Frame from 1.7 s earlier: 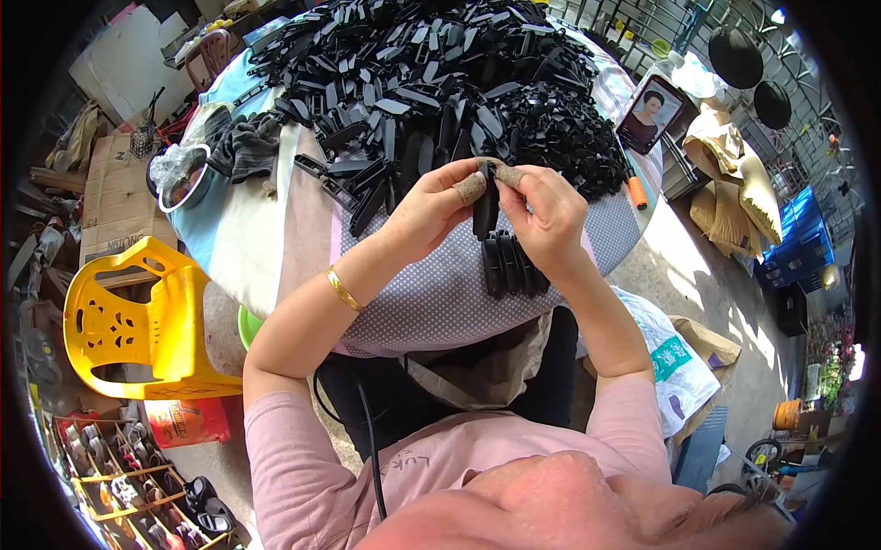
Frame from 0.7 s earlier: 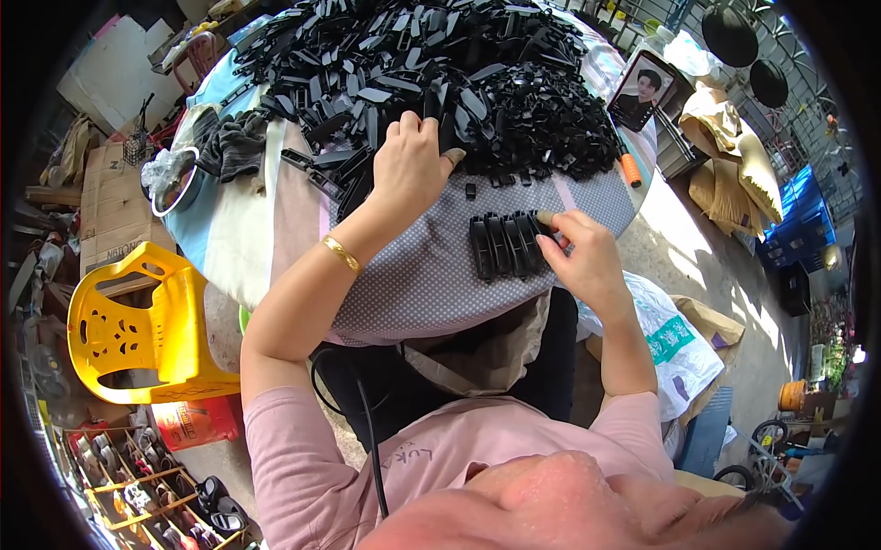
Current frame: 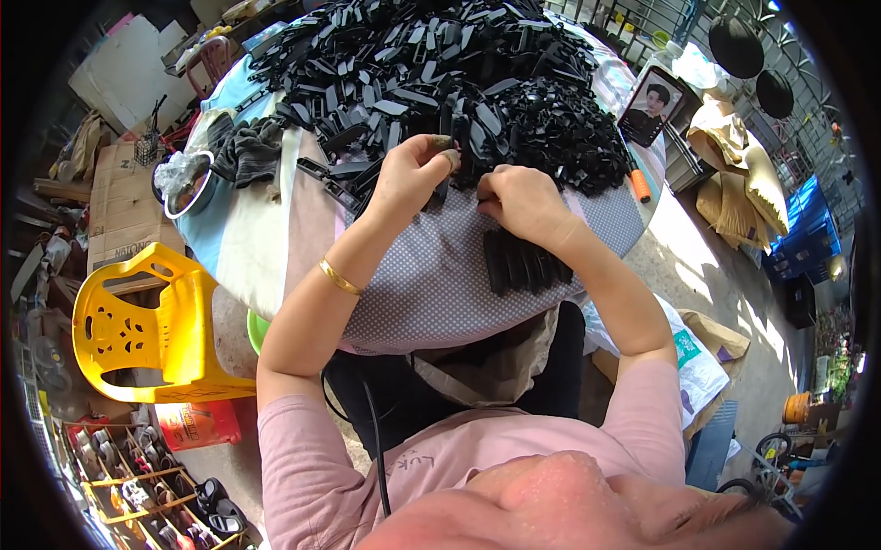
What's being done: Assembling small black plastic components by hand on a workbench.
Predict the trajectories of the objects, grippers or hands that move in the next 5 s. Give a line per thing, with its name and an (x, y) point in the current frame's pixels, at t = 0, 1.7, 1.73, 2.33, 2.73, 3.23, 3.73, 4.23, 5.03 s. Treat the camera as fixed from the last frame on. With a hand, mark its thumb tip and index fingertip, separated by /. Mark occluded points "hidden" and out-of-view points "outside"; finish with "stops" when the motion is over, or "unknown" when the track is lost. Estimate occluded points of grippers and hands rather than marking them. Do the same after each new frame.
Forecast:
long black plastic clip: (440, 176) (492, 160) (498, 164) (566, 250) stops
long black plastic clip: hidden hidden hidden hidden hidden (445, 170) (451, 173) (474, 190) (568, 171)
left hand: (446, 158)/(447, 148) (478, 163)/(488, 140) (481, 165)/(492, 143) (437, 182)/(421, 157) (431, 199)/(436, 183) (452, 172)/(445, 160) (444, 147)/(467, 154) (464, 163)/(484, 152) (461, 159)/(456, 138)
right hand: (484, 204)/(483, 195) (498, 180)/(502, 149) (505, 179)/(508, 146) (568, 247)/(566, 229) (544, 194)/(547, 184) (535, 167)/(532, 156) (504, 162)/(501, 149) (493, 175)/(496, 163) (571, 188)/(571, 158)

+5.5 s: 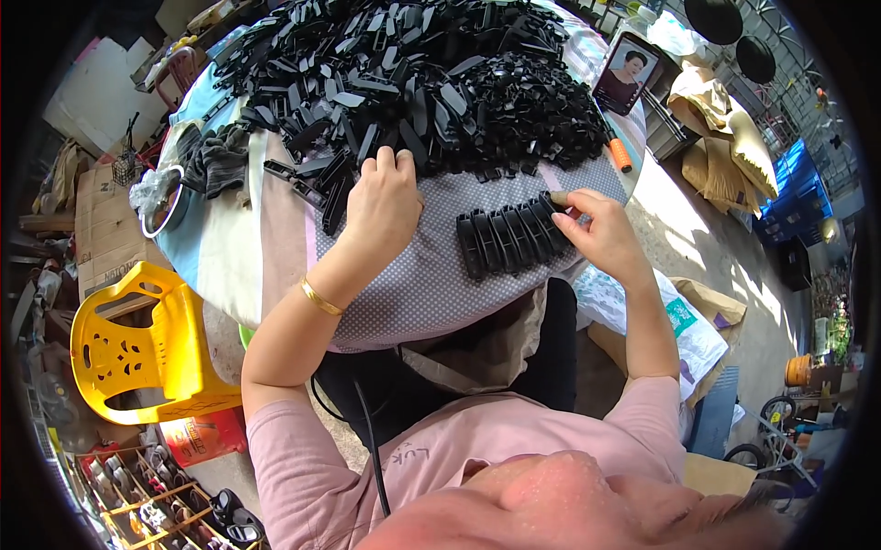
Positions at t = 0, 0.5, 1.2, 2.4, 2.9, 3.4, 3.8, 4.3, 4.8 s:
long black plastic clip: hidden (397, 152) (413, 146) (431, 171) (430, 178) (546, 148) (567, 215) stops
left hand: (413, 196)/(401, 165) (402, 163)/(394, 132) (412, 138)/(412, 119) (432, 150)/(441, 130) (431, 154)/(440, 135) (470, 182)/(454, 137) (413, 166)/(408, 139) (406, 160)/(426, 133) (438, 157)/(463, 152)
right hand: (560, 220)/(558, 199) (530, 173)/(526, 163) (482, 160)/(479, 147) (461, 159)/(466, 152) (448, 172)/(451, 159) (551, 165)/(549, 130) (568, 209)/(572, 196) (530, 167)/(532, 161) (520, 154)/(515, 139)

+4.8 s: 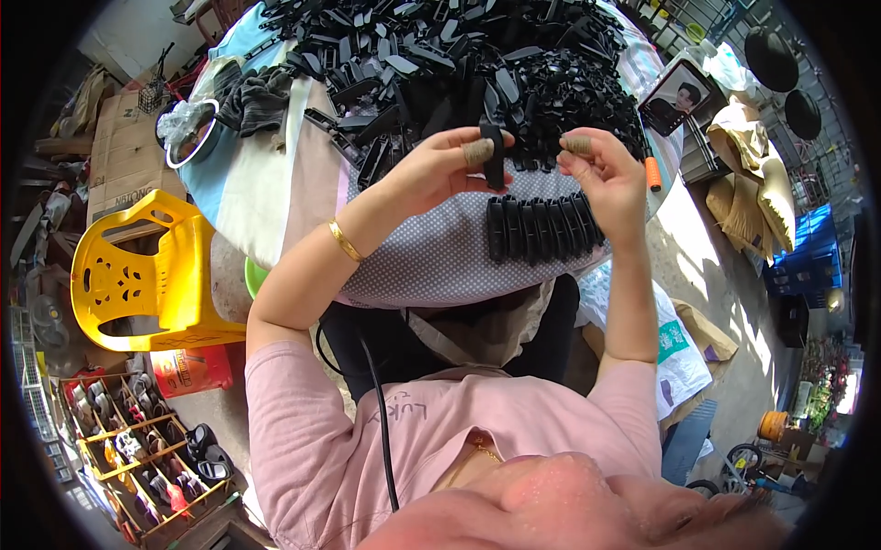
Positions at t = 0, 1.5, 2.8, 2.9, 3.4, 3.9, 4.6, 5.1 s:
long black plastic clip: (493, 155) (512, 186) (609, 215) stops
long black plastic clip: hidden hidden hidden hidden hidden (463, 84) (513, 145) (511, 150)
left hand: (486, 139)/(509, 138) (511, 175)/(526, 153) (484, 147)/(490, 121) (486, 145)/(491, 121) (488, 135)/(499, 108) (441, 75)/(447, 66) (500, 147)/(512, 137) (508, 144)/(519, 113)
right hand: (563, 153)/(562, 138) (533, 178)/(541, 171) (603, 191)/(606, 187) (596, 184)/(599, 179) (552, 150)/(553, 142) (556, 161)/(550, 145) (524, 122)/(526, 110) (526, 132)/(541, 130)

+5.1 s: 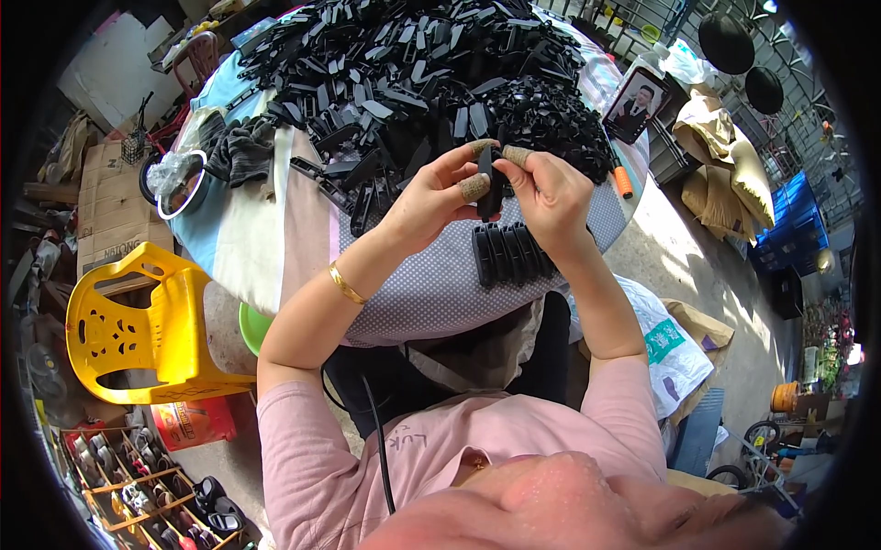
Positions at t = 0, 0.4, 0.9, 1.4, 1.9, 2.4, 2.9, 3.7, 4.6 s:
long black plastic clip: (487, 183) (487, 190) (484, 175) (475, 222) (467, 258) stops
left hand: (483, 177)/(491, 146) (483, 181)/(494, 153) (465, 154)/(484, 142) (442, 177)/(421, 172) (426, 91)/(414, 96) (424, 105)/(417, 114) (431, 100)/(426, 96) (455, 92)/(445, 94) (419, 177)/(406, 170)
right hand: (499, 165)/(512, 160) (498, 177)/(511, 171) (481, 193)/(491, 165) (452, 257)/(468, 254) (341, 418)/(317, 356) (398, 450)/(370, 455) (492, 439)/(422, 492) (399, 382)/(333, 461) (484, 326)/(470, 315)

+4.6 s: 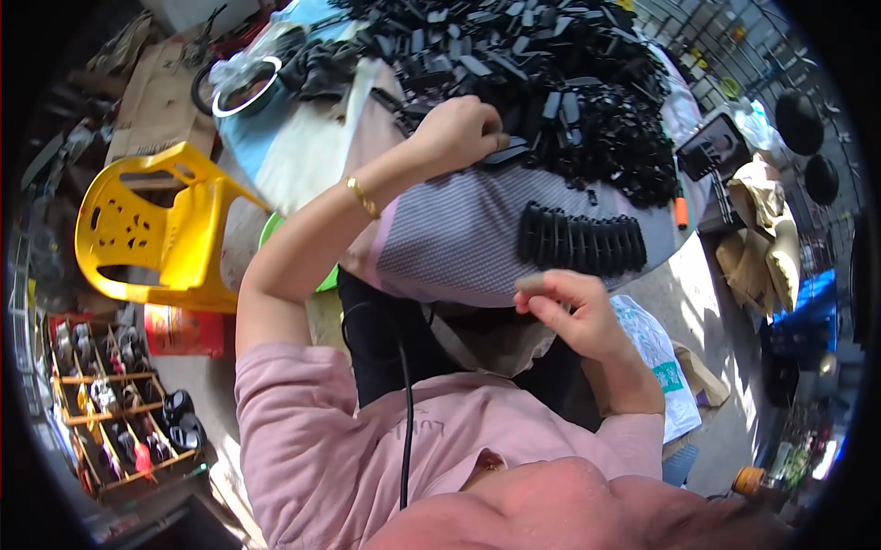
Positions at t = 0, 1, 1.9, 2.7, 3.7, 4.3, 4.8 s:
long black plastic clip: hidden (517, 149) (556, 165) (559, 146) (523, 216) stops
long black plastic clip: hidden hidden hidden hidden (528, 144) (543, 160) (548, 147)
left hand: (500, 141)/(489, 131) (512, 148)/(508, 125) (544, 146)/(559, 141) (542, 140)/(557, 126) (538, 150)/(524, 144) (534, 169)/(532, 140) (536, 137)/(556, 113)
right hand: (530, 303)/(519, 288) (593, 176)/(587, 160) (569, 158)/(574, 154) (539, 175)/(557, 155) (574, 188)/(580, 181) (575, 149)/(575, 135) (575, 137)/(586, 133)

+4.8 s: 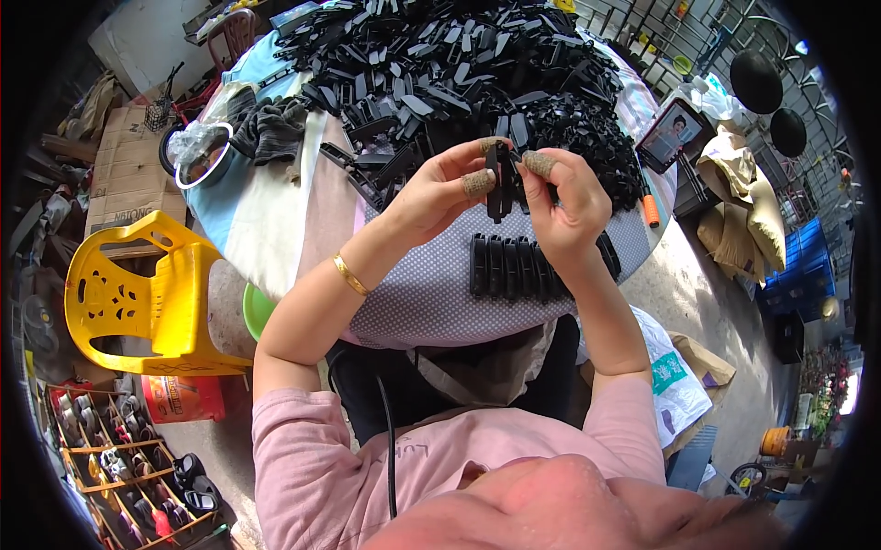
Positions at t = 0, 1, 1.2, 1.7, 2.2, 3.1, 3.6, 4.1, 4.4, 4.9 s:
long black plastic clip: (498, 181) (475, 223) (471, 236) (462, 263) stops
long black plastic clip: hidden hidden hidden (460, 139) (476, 162) (493, 185) (488, 175) (456, 234) (441, 262) (441, 262)
left hand: (484, 173)/(503, 141) (463, 144)/(456, 142) (457, 170)/(439, 158) (454, 147)/(444, 136) (463, 147)/(481, 138) (487, 174)/(501, 166) (479, 159)/(496, 160) (436, 181)/(408, 166) (410, 179)/(412, 165) (470, 171)/(475, 161)
right hand: (524, 165)/(534, 160) (470, 233)/(474, 201) (450, 265)/(463, 261) (489, 193)/(493, 184) (516, 164)/(509, 146) (507, 173)/(510, 161) (492, 193)/(496, 172) (424, 263)/(435, 243) (434, 253)/(446, 235) (515, 198)/(524, 191)

